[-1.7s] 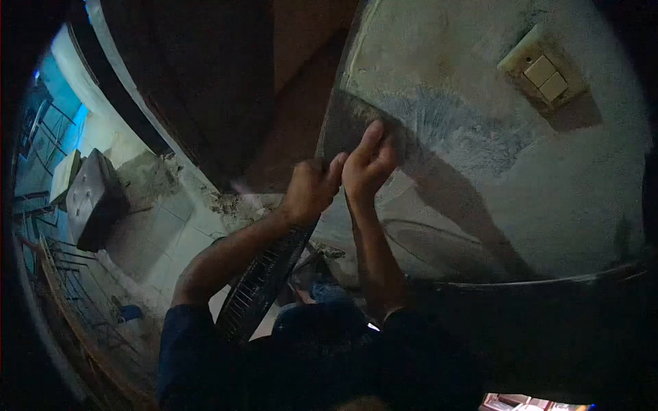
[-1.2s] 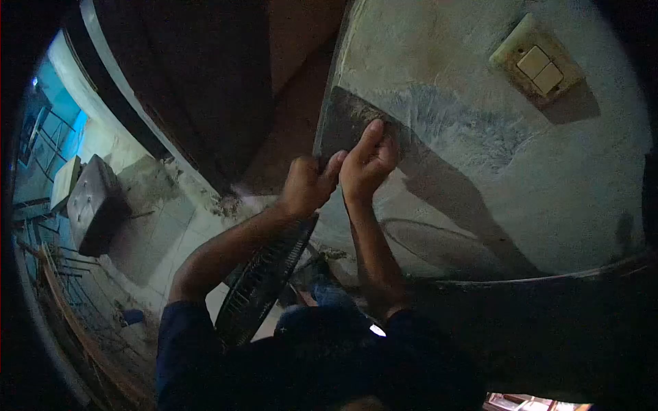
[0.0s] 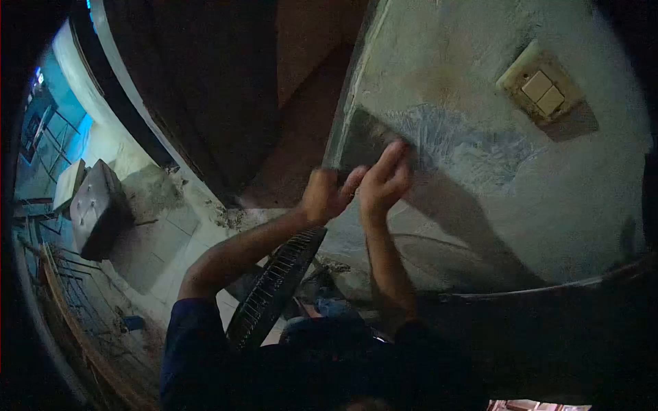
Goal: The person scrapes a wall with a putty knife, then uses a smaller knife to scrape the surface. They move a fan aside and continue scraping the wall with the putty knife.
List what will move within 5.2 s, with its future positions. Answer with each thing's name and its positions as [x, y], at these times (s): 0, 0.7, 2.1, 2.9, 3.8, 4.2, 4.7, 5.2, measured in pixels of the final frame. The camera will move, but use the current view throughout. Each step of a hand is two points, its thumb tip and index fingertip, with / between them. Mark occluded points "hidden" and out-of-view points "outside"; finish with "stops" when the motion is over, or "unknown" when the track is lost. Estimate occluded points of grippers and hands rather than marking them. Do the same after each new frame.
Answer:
putty knife with wooden handle: [362, 156] [360, 165] [385, 169] [397, 155] [413, 170] [428, 183] [443, 164] [451, 175]
left hand: [360, 174]/[340, 193] [357, 176]/[340, 210] [346, 102]/[344, 93] [348, 99]/[343, 93] [346, 104]/[342, 97] [348, 106]/[342, 96] [348, 103]/[342, 94] [346, 100]/[342, 92]
right hand: [392, 144]/[380, 162] [379, 158]/[366, 171] [388, 160]/[395, 165] [404, 143]/[408, 148] [409, 161]/[416, 166] [436, 173]/[440, 176] [448, 154]/[451, 157] [457, 168]/[464, 168]

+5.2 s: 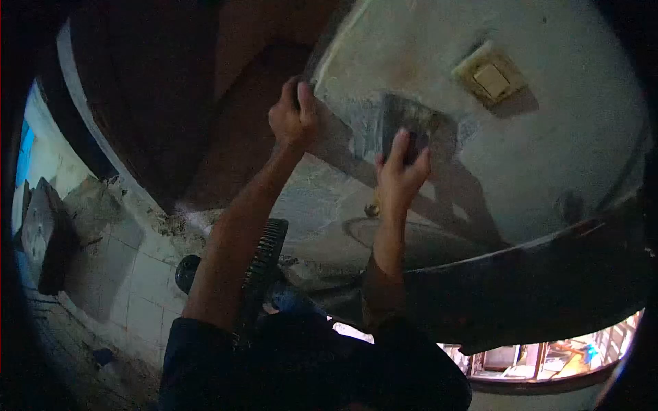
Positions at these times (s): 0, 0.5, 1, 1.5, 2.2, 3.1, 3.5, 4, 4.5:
putty knife with wooden handle: [401, 146] [403, 160] [398, 166] [396, 218] [393, 178] [402, 151] [407, 156] [411, 157] [445, 166]
left hand: [305, 83]/[297, 77] [298, 89]/[291, 81] [288, 93]/[284, 84] [284, 93]/[278, 91] [389, 201]/[385, 164] [393, 159]/[387, 142] [397, 162]/[391, 150] [400, 161]/[396, 150] [432, 178]/[428, 170]
right hand: [407, 138]/[411, 140] [406, 149]/[403, 154] [402, 153]/[398, 158] [400, 215]/[397, 213] [403, 182]/[400, 171] [404, 217]/[397, 218] [396, 233]/[391, 236] [373, 247]/[366, 249] [337, 245]/[332, 248]

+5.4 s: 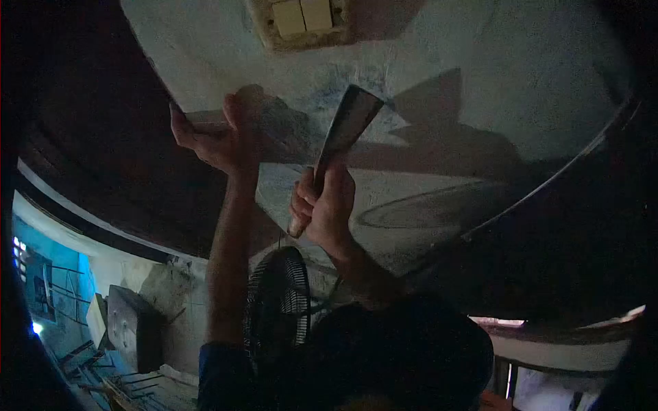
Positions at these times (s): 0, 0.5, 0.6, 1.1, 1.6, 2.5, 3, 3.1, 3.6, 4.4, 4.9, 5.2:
putty knife with wooden handle: [334, 149] [347, 148] [343, 151] [346, 149] [353, 153] [416, 308] [402, 296] [399, 295] [365, 248] [343, 135] [339, 155] [327, 245]
left hand: [236, 100]/[174, 111] [231, 106]/[181, 112] [230, 104]/[180, 113] [230, 101]/[177, 112] [229, 104]/[180, 112] [214, 119]/[179, 111] [317, 255]/[308, 239] [366, 286]/[359, 276] [360, 297]/[366, 291] [339, 285]/[338, 278] [328, 296]/[333, 288] [326, 305]/[331, 295]
right hand: [338, 159]/[317, 185] [351, 156]/[330, 179] [352, 157]/[324, 181] [354, 155]/[333, 178] [363, 156]/[343, 183] [409, 313]/[409, 314] [403, 306]/[404, 303] [401, 304]/[402, 296] [369, 253]/[388, 245] [351, 135]/[357, 125] [349, 179]/[370, 170] [323, 246]/[327, 246]

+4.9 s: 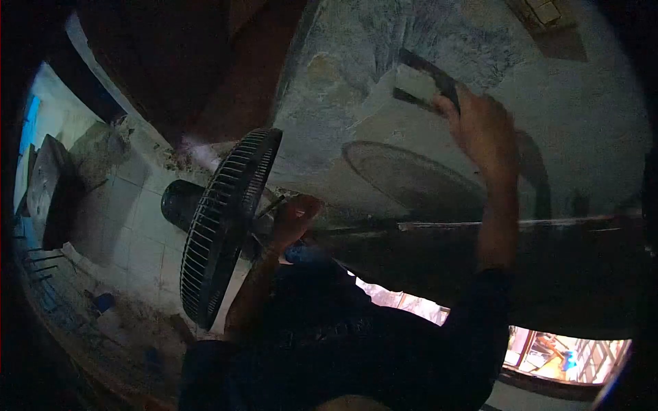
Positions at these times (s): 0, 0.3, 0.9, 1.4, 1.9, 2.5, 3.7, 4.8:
putty knife with wooden handle: [444, 84] [349, 153] [351, 138] [384, 98] [431, 22] [425, 32] [482, 50] [529, 58]
left hand: [310, 209]/[316, 203] [303, 218]/[309, 210] [310, 154]/[324, 137] [397, 54]/[380, 30] outside outside outside outside
right hand: [441, 106]/[458, 113] [350, 151]/[343, 155] [345, 162]/[358, 151] [348, 68]/[347, 69] outside [398, 23]/[396, 20] [466, 37]/[446, 40] [570, 71]/[534, 43]

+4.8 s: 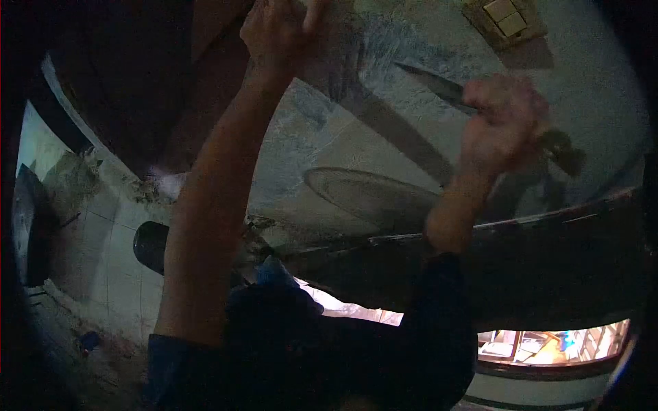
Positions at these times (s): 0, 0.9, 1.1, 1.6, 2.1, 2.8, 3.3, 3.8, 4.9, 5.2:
putty knife with wooden handle: [475, 103] [442, 127] [467, 128] [470, 143] [445, 132] [474, 154] [459, 137] [474, 136] [478, 141] [481, 144]
left hand: outside [316, 16]/[280, 0] [313, 11]/outside [318, 12]/outside [319, 15]/outside [313, 13]/outside [310, 16]/[278, 2] [318, 12]/outside [321, 12]/outside [319, 13]/[285, 0]
right hand: [516, 110]/[481, 87] [487, 138]/[462, 149] [510, 158]/[486, 163] [503, 148]/[484, 145] [488, 144]/[467, 139] [497, 149]/[480, 159] [436, 138]/[443, 127] [454, 132]/[446, 124] [489, 150]/[472, 151] [468, 139]/[457, 135]

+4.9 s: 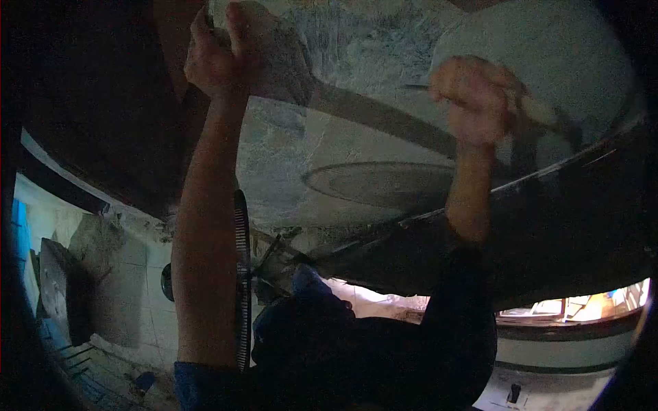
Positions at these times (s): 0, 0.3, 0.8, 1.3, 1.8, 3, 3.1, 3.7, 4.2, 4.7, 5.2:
putty knife with wooden handle: [473, 97] [478, 99] [480, 108] [464, 107] [474, 109] [478, 128] [453, 106] [466, 111] [486, 126] [477, 142] [460, 125]
left hand: [241, 11]/[203, 11] [241, 13]/[208, 15] [238, 7]/[206, 11] [236, 8]/[208, 13] [244, 19]/[205, 15] [226, 18]/[195, 20] [224, 22]/[195, 23] [227, 25]/[197, 25] [219, 26]/[192, 24] [218, 26]/[193, 28] [217, 29]/[192, 33]
right hand: [491, 104]/[468, 112] [460, 97]/[444, 96] [486, 110]/[476, 114] [439, 95]/[436, 100] [482, 126]/[445, 103] [463, 118]/[455, 121] [441, 105]/[432, 108] [446, 104]/[431, 106] [483, 125]/[464, 135] [503, 164]/[489, 171] [507, 143]/[483, 141]

